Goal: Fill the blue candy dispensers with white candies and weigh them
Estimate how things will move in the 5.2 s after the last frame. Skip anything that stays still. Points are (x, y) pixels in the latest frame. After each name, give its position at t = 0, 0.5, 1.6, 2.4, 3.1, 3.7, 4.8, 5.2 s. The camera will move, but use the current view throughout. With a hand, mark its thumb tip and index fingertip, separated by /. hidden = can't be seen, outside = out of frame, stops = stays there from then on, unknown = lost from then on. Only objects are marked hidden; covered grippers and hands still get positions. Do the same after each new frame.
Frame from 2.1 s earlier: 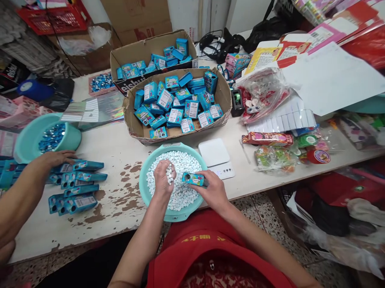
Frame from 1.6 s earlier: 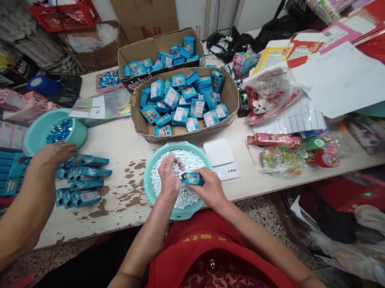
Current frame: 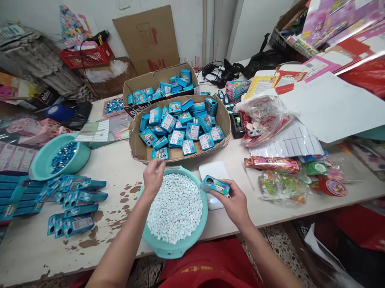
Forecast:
blue candy dispenser: (215, 186) (218, 172) stops
blue candy dispenser: (176, 138) (176, 138) (209, 212) (187, 200) (187, 199) (187, 198) (188, 203) (185, 197)
left hand: (165, 161)/(165, 160) (182, 143)/(171, 133) (174, 188)/(173, 189) (158, 184)/(165, 189) (163, 185)/(168, 189) (170, 186)/(174, 186) (164, 192)/(165, 193) (164, 186)/(164, 188)
right hand: (212, 190)/(218, 181) (221, 174)/(231, 163) (202, 224)/(209, 211) (173, 213)/(177, 201) (175, 212)/(179, 199) (179, 211)/(183, 200) (181, 214)/(182, 203) (176, 210)/(179, 201)

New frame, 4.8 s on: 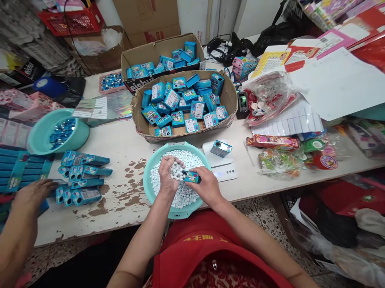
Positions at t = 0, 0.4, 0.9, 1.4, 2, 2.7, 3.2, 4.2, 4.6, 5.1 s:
blue candy dispenser: (221, 149) (221, 149) (221, 149) (221, 149) (221, 149) (221, 149) (221, 149) (221, 149) (221, 146) (129, 151)
blue candy dispenser: (191, 177) (188, 172) (188, 173) (192, 175) (219, 177) (266, 176) (262, 178) (261, 178) (254, 168) (220, 148)
left hand: (172, 158)/(173, 160) (174, 152)/(173, 155) (170, 150)/(172, 159) (155, 147)/(160, 155) (195, 133)/(196, 145) (213, 116)/(213, 129) (181, 158)/(182, 157) (223, 144)/(221, 140) (217, 147)/(217, 144) (127, 157)/(125, 159)
right hand: (187, 181)/(189, 172) (183, 177)/(186, 169) (183, 178)/(186, 168) (186, 179)/(191, 168) (215, 181)/(219, 170) (264, 173)/(270, 169) (262, 176)/(267, 172) (260, 175)/(264, 172) (251, 166)/(256, 163) (218, 148)/(223, 142)

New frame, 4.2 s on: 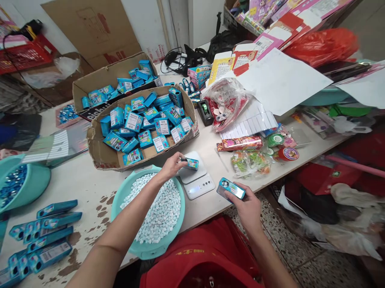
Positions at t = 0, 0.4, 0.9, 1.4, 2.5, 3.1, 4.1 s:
blue candy dispenser: (191, 164) (191, 163) (88, 196) (101, 202) stops
blue candy dispenser: (232, 190) (223, 182) (190, 165) stops
left hand: (188, 164)/(186, 160) (185, 167)/(184, 164) (84, 205)/(83, 207) (107, 201)/(107, 204) (181, 161)/(187, 159) (155, 187)/(152, 192) (180, 161)/(186, 160)
right hand: (227, 191)/(233, 183) (217, 183)/(223, 176) (186, 168)/(191, 159) (221, 177)/(227, 173) (234, 188)/(237, 185) (232, 192)/(235, 189) (231, 194)/(234, 191)

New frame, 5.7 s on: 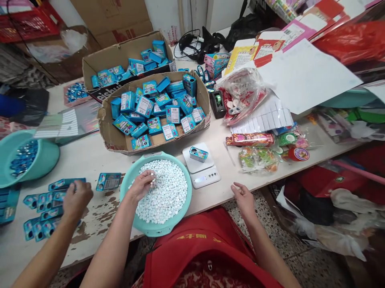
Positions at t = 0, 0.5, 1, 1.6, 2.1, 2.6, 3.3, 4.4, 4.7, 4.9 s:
blue candy dispenser: (199, 154) (199, 154) (199, 154) (199, 155) (198, 154) (183, 167) (88, 185) (93, 189) stops
blue candy dispenser: (173, 114) (173, 114) (173, 114) (173, 114) (173, 114) (173, 114) (173, 114) (182, 176) (174, 197) (168, 193)
left hand: (157, 175)/(156, 174) (191, 150)/(195, 152) (185, 148)/(187, 147) (194, 159)/(195, 155) (164, 177)/(165, 178) (172, 166)/(176, 163) (88, 190)/(88, 193) (160, 174)/(158, 177) (144, 177)/(147, 180) (131, 180)/(137, 181)
right hand: (232, 185)/(233, 184) (238, 185)/(239, 184) (240, 186)/(240, 185) (238, 171)/(237, 165) (194, 157)/(198, 150) (180, 168)/(180, 162) (170, 112)/(164, 105) (183, 175)/(186, 168) (172, 196)/(174, 185) (166, 199)/(165, 190)

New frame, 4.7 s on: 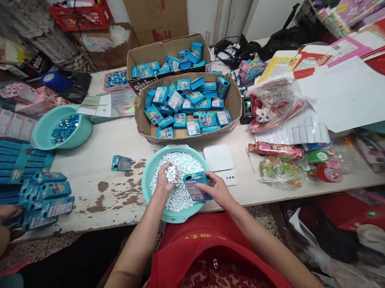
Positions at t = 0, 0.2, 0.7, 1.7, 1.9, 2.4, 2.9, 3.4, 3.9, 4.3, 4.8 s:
blue candy dispenser: (197, 186) (192, 181) (188, 180) (192, 179) (191, 179) (190, 178) (200, 184) (200, 180) (189, 184) (189, 180) (191, 178)
left hand: (170, 162)/(171, 166) (165, 161)/(168, 163) (167, 155)/(167, 160) (172, 155)/(175, 161) (174, 156)/(176, 162) (174, 159)/(180, 167) (183, 161)/(182, 161) (175, 164)/(175, 171) (167, 163)/(167, 167) (170, 159)/(171, 167) (172, 156)/(173, 163)
right hand: (198, 184)/(199, 175) (189, 186)/(191, 177) (186, 186)/(187, 175) (190, 183)/(190, 174) (190, 183)/(191, 174) (190, 184)/(192, 174) (202, 190)/(205, 179) (203, 186)/(206, 177) (188, 189)/(189, 179) (189, 186)/(190, 177) (190, 184)/(192, 173)

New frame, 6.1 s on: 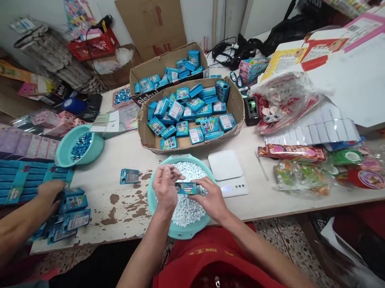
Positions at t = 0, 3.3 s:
blue candy dispenser: (187, 189) (225, 162)

